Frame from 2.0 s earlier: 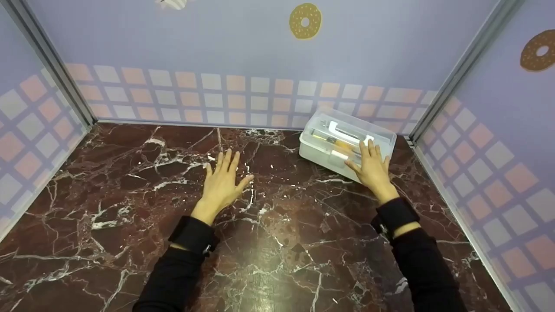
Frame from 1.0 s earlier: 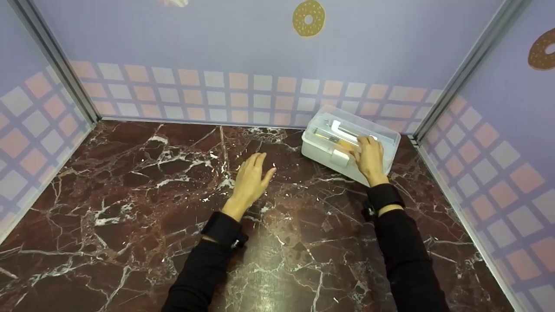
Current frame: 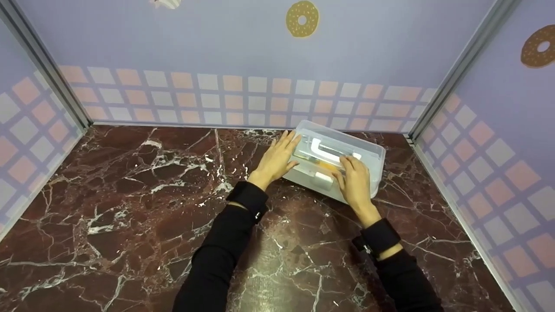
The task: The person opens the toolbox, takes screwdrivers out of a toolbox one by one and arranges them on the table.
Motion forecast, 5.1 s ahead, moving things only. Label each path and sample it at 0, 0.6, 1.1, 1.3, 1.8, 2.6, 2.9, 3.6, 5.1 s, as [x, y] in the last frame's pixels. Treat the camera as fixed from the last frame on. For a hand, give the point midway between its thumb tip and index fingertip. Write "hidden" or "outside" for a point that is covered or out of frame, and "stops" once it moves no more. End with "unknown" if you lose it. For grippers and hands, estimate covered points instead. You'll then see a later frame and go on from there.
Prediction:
white toolbox with clear lid: [333, 160] [320, 170] [310, 182] [307, 186] [308, 187] [305, 190] [300, 193] [300, 200] [299, 201]
left hand: [297, 146] [286, 164] [281, 185] [281, 193] [266, 153] [263, 166] [265, 183] [277, 213] [309, 222]
right hand: [333, 161] [323, 174] [320, 186] [321, 190] [339, 201] [337, 190] [333, 175] [320, 168] [324, 189]

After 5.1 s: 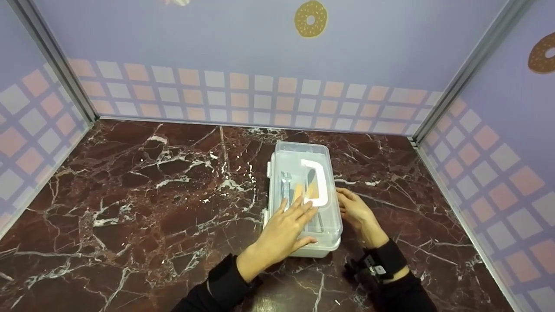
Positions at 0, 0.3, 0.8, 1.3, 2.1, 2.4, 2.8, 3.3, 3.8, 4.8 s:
white toolbox with clear lid: [304, 199] [304, 199] [304, 199] [304, 199] [303, 197] [301, 195] [299, 194] [295, 194] [293, 195] [272, 195]
left hand: [314, 220] [313, 220] [314, 220] [314, 220] [308, 214] [307, 211] [327, 217] [314, 207] [284, 196] [186, 215]
right hand: [328, 188] [330, 187] [333, 190] [344, 191] [329, 182] [324, 175] [317, 170] [328, 172] [331, 214] [330, 218]

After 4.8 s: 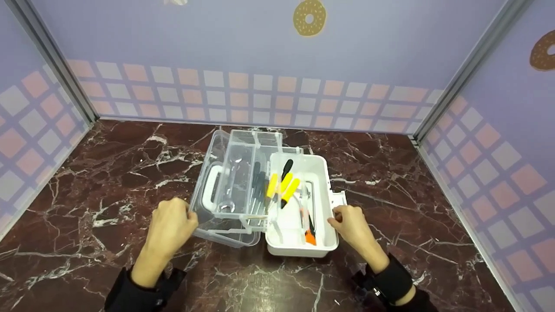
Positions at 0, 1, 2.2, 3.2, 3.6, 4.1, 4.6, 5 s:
yellow-handled screwdriver: [288, 195] [288, 195] [288, 195] [270, 200] [274, 199] [278, 199] [301, 178] [355, 174]
left hand: [184, 216] [185, 226] [201, 179] [201, 181] [201, 180] [202, 185] [201, 180] [201, 185]
right hand: [330, 217] [330, 218] [321, 205] [278, 184] [276, 184] [276, 183] [296, 167] [349, 160]

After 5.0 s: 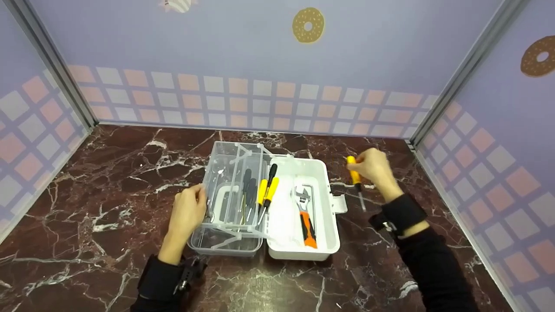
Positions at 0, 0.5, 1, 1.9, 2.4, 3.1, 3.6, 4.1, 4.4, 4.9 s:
yellow-handled screwdriver: [356, 178] [402, 194] [421, 215] [420, 227] stops
right hand: [348, 164] [393, 177] [414, 200] [412, 211] [411, 213] [398, 176] [342, 157] [291, 167] [276, 180] [269, 190]

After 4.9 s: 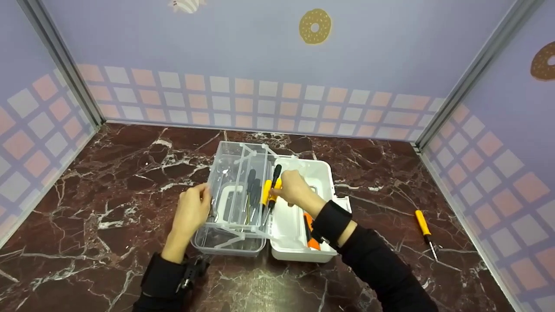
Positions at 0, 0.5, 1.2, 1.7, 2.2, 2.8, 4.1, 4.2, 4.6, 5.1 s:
yellow-handled screwdriver: [273, 198] [277, 197] [285, 191] [320, 175] [372, 186] [409, 211] [415, 228] stops
right hand: [273, 191] [276, 191] [283, 185] [314, 169] [366, 178] [403, 203] [408, 210] [406, 205] [387, 180] [327, 161]

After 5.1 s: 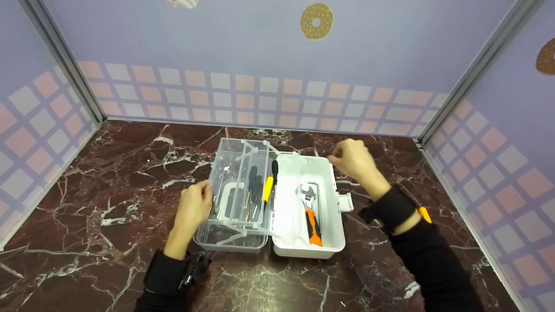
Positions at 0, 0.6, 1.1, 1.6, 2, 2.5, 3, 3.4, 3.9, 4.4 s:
black-handled screwdriver: [275, 173] [275, 173] [275, 174] [275, 174] [280, 175] [283, 169] [315, 165] [355, 174] [391, 200] [408, 218]
right hand: [329, 157] [283, 163] [274, 164] [271, 163] [276, 164] [279, 160] [309, 156] [349, 165] [385, 190] [400, 206]

